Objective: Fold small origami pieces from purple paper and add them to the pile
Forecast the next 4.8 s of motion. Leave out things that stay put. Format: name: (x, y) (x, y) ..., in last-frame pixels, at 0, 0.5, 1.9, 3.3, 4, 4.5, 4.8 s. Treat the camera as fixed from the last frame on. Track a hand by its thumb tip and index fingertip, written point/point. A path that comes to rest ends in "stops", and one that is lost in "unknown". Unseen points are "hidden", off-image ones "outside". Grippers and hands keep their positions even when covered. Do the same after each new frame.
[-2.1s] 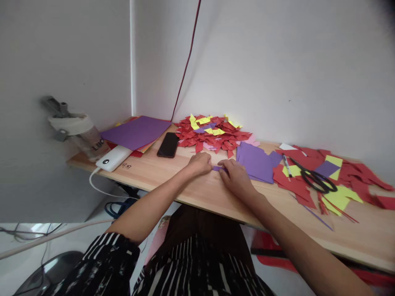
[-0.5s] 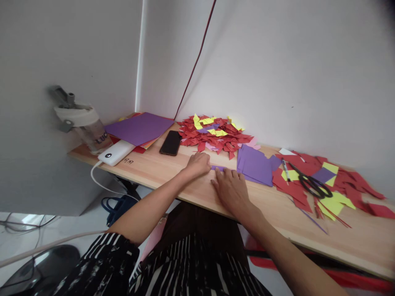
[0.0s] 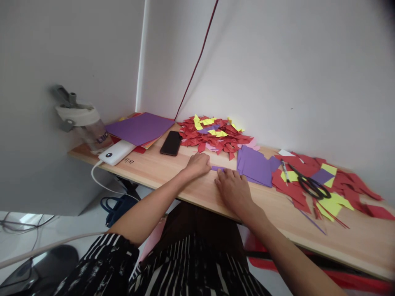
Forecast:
small folded purple paper: (218, 169) (221, 156) (221, 158) (221, 154) (218, 150) stops
left hand: (209, 165)/(208, 168) (210, 157)/(206, 159) (221, 158)/(220, 159) (223, 154)/(219, 154) (219, 149)/(216, 151) (220, 152)/(219, 151) (219, 153)/(219, 151)
right hand: (218, 179)/(219, 170) (230, 161)/(229, 150) (223, 156)/(226, 163) (219, 157)/(227, 161) (225, 159)/(218, 153) (224, 159)/(217, 157) (222, 155)/(221, 159)

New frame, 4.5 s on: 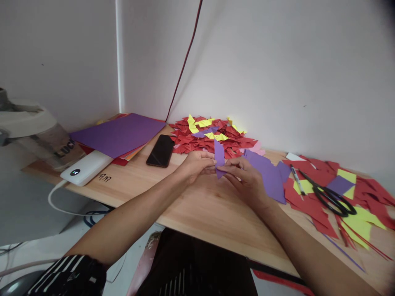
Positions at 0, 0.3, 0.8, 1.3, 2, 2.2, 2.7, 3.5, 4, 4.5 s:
small folded purple paper: (220, 159) (220, 158) (222, 159) (222, 159) (222, 157) (223, 157) (223, 156) (229, 154) (231, 154) (227, 153)
left hand: (220, 163)/(219, 161) (219, 164)/(219, 162) (218, 168)/(223, 165) (220, 169)/(224, 167) (221, 164)/(221, 165) (221, 164)/(222, 165) (221, 162)/(220, 163) (225, 168)/(222, 161) (229, 169)/(224, 164) (230, 168)/(219, 167)
right hand: (226, 172)/(217, 169) (224, 167)/(222, 171) (223, 167)/(228, 174) (223, 169)/(227, 176) (222, 166)/(225, 170) (221, 166)/(226, 169) (221, 164)/(227, 171) (228, 161)/(232, 170) (229, 162)/(232, 170) (226, 162)/(230, 172)

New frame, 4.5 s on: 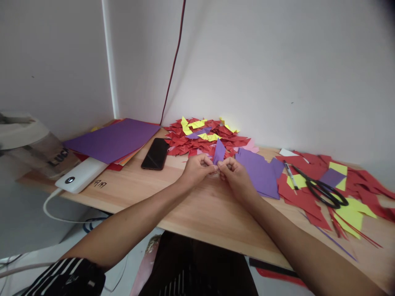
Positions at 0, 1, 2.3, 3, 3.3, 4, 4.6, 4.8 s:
small folded purple paper: (219, 153) (218, 155) (226, 166) (223, 166) stops
left hand: (222, 167)/(212, 167) (215, 167)/(211, 172) (218, 171)/(216, 174) (221, 169)/(219, 172) (220, 171)/(216, 171) (218, 167)/(213, 168) (221, 168)/(217, 168) (221, 169)/(217, 168)
right hand: (218, 162)/(223, 171) (214, 169)/(221, 174) (221, 160)/(231, 175) (222, 159)/(231, 172) (222, 158)/(230, 174) (218, 161)/(225, 178) (224, 155)/(226, 178) (223, 156)/(226, 176)

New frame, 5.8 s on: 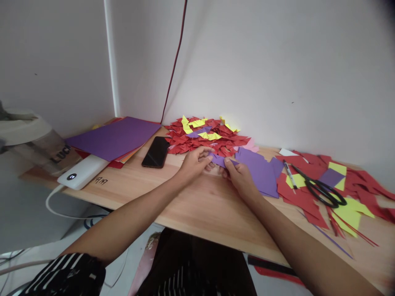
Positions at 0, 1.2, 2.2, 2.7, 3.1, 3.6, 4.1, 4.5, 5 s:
small folded purple paper: (220, 160) (212, 159) (213, 162) (212, 162) (213, 162) (211, 162) (211, 162) (211, 162) (213, 158)
left hand: (215, 158)/(214, 152) (219, 164)/(216, 158) (216, 167)/(216, 163) (216, 163)/(216, 160) (216, 162)/(215, 162) (215, 159)/(212, 161) (216, 161)/(214, 161) (217, 163)/(213, 161) (217, 159)/(211, 158)
right hand: (224, 157)/(222, 172) (220, 167)/(219, 172) (218, 164)/(223, 169) stops

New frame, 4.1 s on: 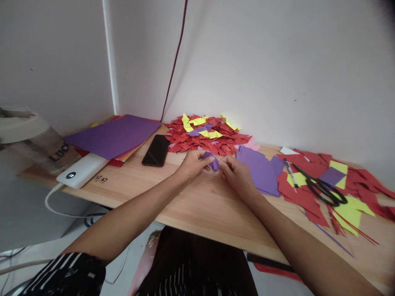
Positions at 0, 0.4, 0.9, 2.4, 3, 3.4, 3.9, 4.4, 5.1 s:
small folded purple paper: (212, 160) (212, 160) (214, 156) (215, 155) (216, 154) (217, 154) (221, 155) (219, 155) (218, 160)
left hand: (217, 159)/(215, 160) (218, 161)/(214, 160) (218, 157)/(212, 156) (223, 165)/(218, 168) (224, 165)/(212, 159) (223, 165)/(217, 167) (231, 172)/(222, 171) (229, 169)/(220, 173) (219, 165)/(220, 166)
right hand: (219, 162)/(223, 171) (220, 162)/(222, 171) (220, 161)/(223, 172) (223, 159)/(225, 168) (224, 157)/(229, 168) (225, 157)/(229, 169) (228, 156)/(231, 168) (226, 157)/(229, 168) (225, 158)/(224, 165)

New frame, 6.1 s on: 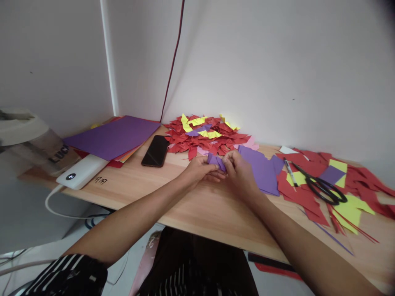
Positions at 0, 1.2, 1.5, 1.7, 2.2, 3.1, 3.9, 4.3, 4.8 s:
left hand: (222, 167)/(223, 165) (218, 164)/(217, 168) (214, 161)/(214, 166) (215, 162)/(215, 166) (219, 164)/(218, 169) (219, 164)/(218, 169) (218, 162)/(217, 167) (220, 162)/(218, 170) (220, 165)/(217, 171)
right hand: (224, 158)/(226, 163) (220, 160)/(224, 172) (220, 160)/(222, 173) (220, 161)/(223, 171) (221, 161)/(224, 171) (222, 159)/(225, 170) (224, 160)/(226, 171) (223, 160)/(226, 171) (219, 162)/(223, 175)

